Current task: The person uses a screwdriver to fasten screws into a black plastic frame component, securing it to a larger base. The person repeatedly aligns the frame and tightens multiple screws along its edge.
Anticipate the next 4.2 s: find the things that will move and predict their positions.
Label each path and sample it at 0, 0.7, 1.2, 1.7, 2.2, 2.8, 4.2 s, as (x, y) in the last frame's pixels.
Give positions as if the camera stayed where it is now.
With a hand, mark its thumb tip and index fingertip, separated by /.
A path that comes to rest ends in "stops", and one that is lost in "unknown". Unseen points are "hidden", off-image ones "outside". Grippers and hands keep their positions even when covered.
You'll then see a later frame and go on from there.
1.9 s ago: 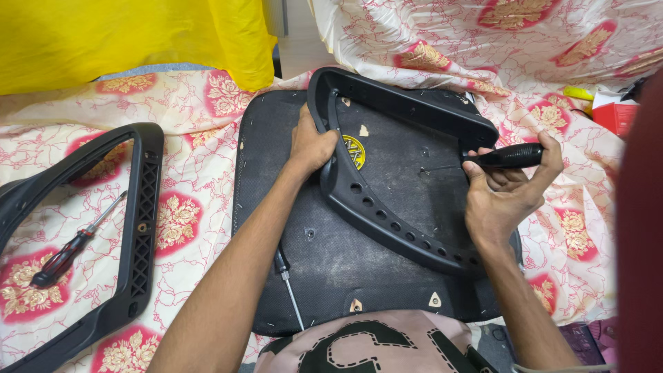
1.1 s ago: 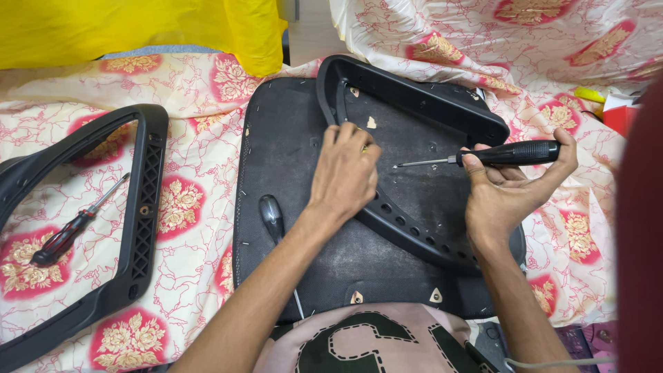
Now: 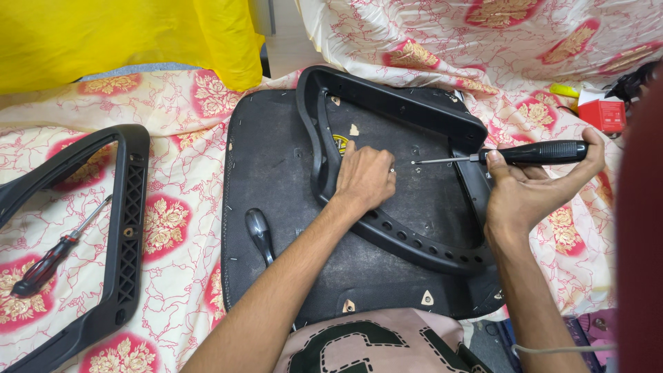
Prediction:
large screwdriver with black ribbed handle: (516, 154) (493, 157) (488, 156) (495, 155) (496, 157) (520, 152) (395, 195)
left hand: (387, 174)/(384, 175) (377, 181)/(373, 183) (410, 204)/(417, 187) (414, 207)/(416, 197) (413, 204)/(419, 187) (408, 195)/(414, 187) (354, 195)/(346, 192)
right hand: (489, 159)/(578, 131) (475, 159)/(530, 133) (469, 159)/(527, 134) (475, 161)/(535, 133) (476, 163)/(537, 135) (494, 158)/(573, 126) (362, 195)/(363, 194)

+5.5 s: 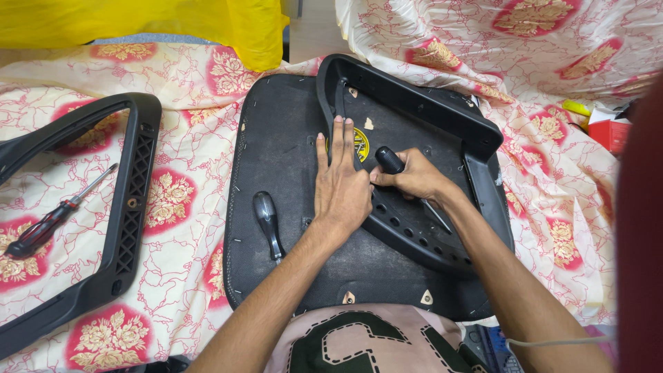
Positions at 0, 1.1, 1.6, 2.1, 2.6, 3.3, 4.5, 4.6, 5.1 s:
large screwdriver with black ribbed handle: (408, 182) (408, 184) (404, 184) (406, 192) (415, 187) (458, 128) (437, 132) (432, 131) (416, 123)
left hand: (369, 188)/(358, 181) (373, 190)/(361, 188) (369, 196)/(365, 187) (359, 176)/(363, 163) (362, 168)/(367, 160) (360, 177)/(359, 156) (363, 178)/(351, 161) stops
right hand: (374, 180)/(376, 179) (373, 175)/(378, 181) (378, 186)/(374, 181) (376, 194)/(380, 189) (378, 187)/(384, 183) (444, 129)/(468, 103) (423, 132)/(448, 100) (413, 134)/(459, 80) (405, 129)/(428, 70)

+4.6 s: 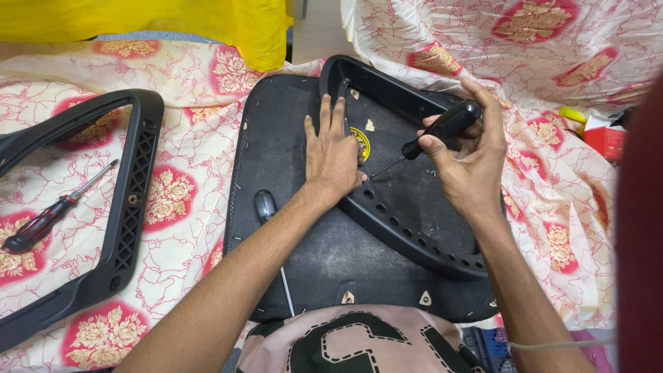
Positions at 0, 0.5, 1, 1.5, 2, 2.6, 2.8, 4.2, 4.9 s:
large screwdriver with black ribbed handle: (435, 135) (419, 126) (413, 112) (407, 116) (400, 115) (406, 118) (404, 120) (411, 122) (409, 128)
right hand: (417, 137)/(462, 85) (409, 131)/(433, 74) (390, 121)/(429, 53) (390, 133)/(422, 61) (375, 133)/(416, 60) (389, 137)/(424, 67) (379, 140)/(424, 72) (393, 145)/(431, 77) (387, 146)/(426, 88)

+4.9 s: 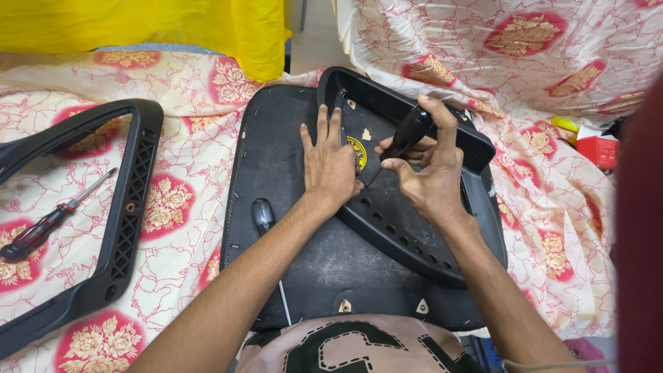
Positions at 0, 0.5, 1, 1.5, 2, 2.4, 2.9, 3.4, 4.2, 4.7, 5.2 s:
large screwdriver with black ribbed handle: (405, 138) (402, 148) (427, 149) (408, 140) (412, 145) (430, 149) (413, 142) (395, 143) (476, 146) (519, 179) (518, 189)
left hand: (360, 189)/(350, 171) (360, 190)/(349, 170) (359, 189)/(349, 169) (360, 189)/(349, 169) (359, 189)/(349, 166) (361, 188)/(349, 163) (361, 188)/(349, 158) (358, 188)/(350, 160) (362, 187)/(343, 127) (342, 166)/(333, 155) (340, 152)/(326, 152)
right hand: (385, 156)/(422, 99) (379, 165)/(425, 113) (395, 158)/(468, 116) (383, 160)/(436, 102) (393, 161)/(436, 107) (394, 163)/(472, 113) (402, 157)/(431, 110) (391, 157)/(414, 101) (451, 156)/(530, 123) (492, 189)/(576, 162) (492, 195)/(576, 179)

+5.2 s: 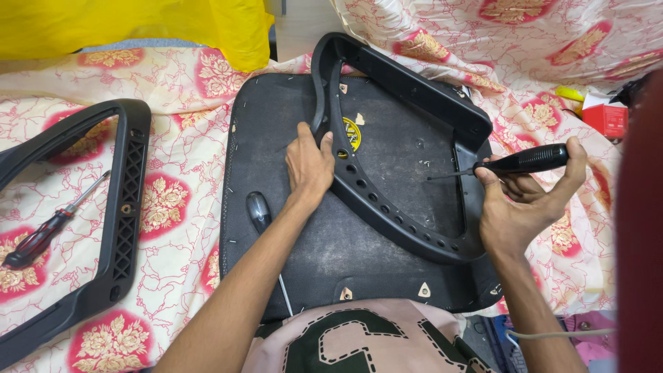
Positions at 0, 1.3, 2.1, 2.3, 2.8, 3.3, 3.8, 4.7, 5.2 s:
black plastic armrest frame with round holes: (402, 148) (404, 155) (410, 150) (410, 147) (413, 155) (411, 155) (413, 154) (413, 152) (408, 148)
large screwdriver with black ribbed handle: (512, 164) (523, 196) (536, 191) (530, 186) (517, 184) (503, 177) (504, 177) (522, 188) (521, 194)
left hand: (329, 137)/(315, 138) (393, 218)/(382, 191) (391, 188)/(399, 182) (402, 192)/(402, 188) (419, 210)/(408, 206) (418, 212)/(411, 201) (415, 212)/(412, 204) (409, 202)/(411, 196) (403, 198)/(400, 201)
right hand: (487, 172)/(571, 149) (494, 201)/(600, 183) (518, 197)/(606, 158) (511, 196)/(596, 148) (502, 194)/(583, 142) (489, 188)/(566, 132) (492, 187)/(569, 133) (505, 197)/(590, 151) (503, 204)/(586, 158)

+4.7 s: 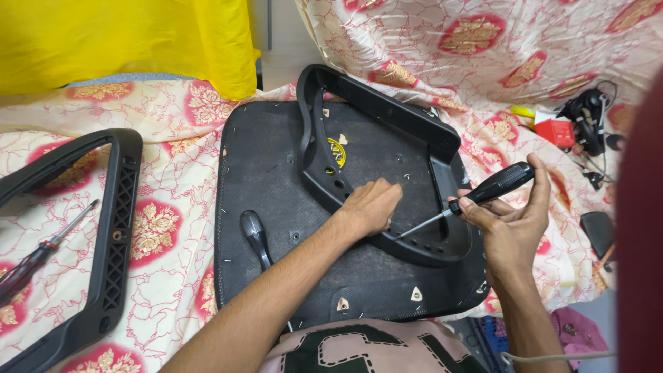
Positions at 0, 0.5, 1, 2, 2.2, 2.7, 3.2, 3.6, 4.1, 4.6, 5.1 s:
large screwdriver with black ribbed handle: (480, 193) (480, 198) (475, 196) (469, 192) (467, 191) (467, 191) (468, 189) (469, 189) (471, 191) (470, 183) (464, 181)
left hand: (383, 213)/(384, 207) (377, 210)/(375, 213) (387, 213)/(389, 213) (385, 223)/(387, 214) (381, 221)/(381, 215) (377, 224)/(375, 217) (376, 222)/(376, 222) (382, 223)/(384, 214) (382, 230)/(385, 212) (379, 222)/(386, 223) (377, 226)/(384, 226)
right hand: (466, 201)/(532, 156) (466, 208)/(530, 163) (460, 207)/(524, 163) (457, 201)/(519, 155) (456, 201)/(518, 156) (456, 198)/(519, 152) (454, 197)/(519, 151) (455, 198)/(517, 152) (458, 200)/(522, 156) (455, 195)/(522, 146) (450, 194)/(513, 142)

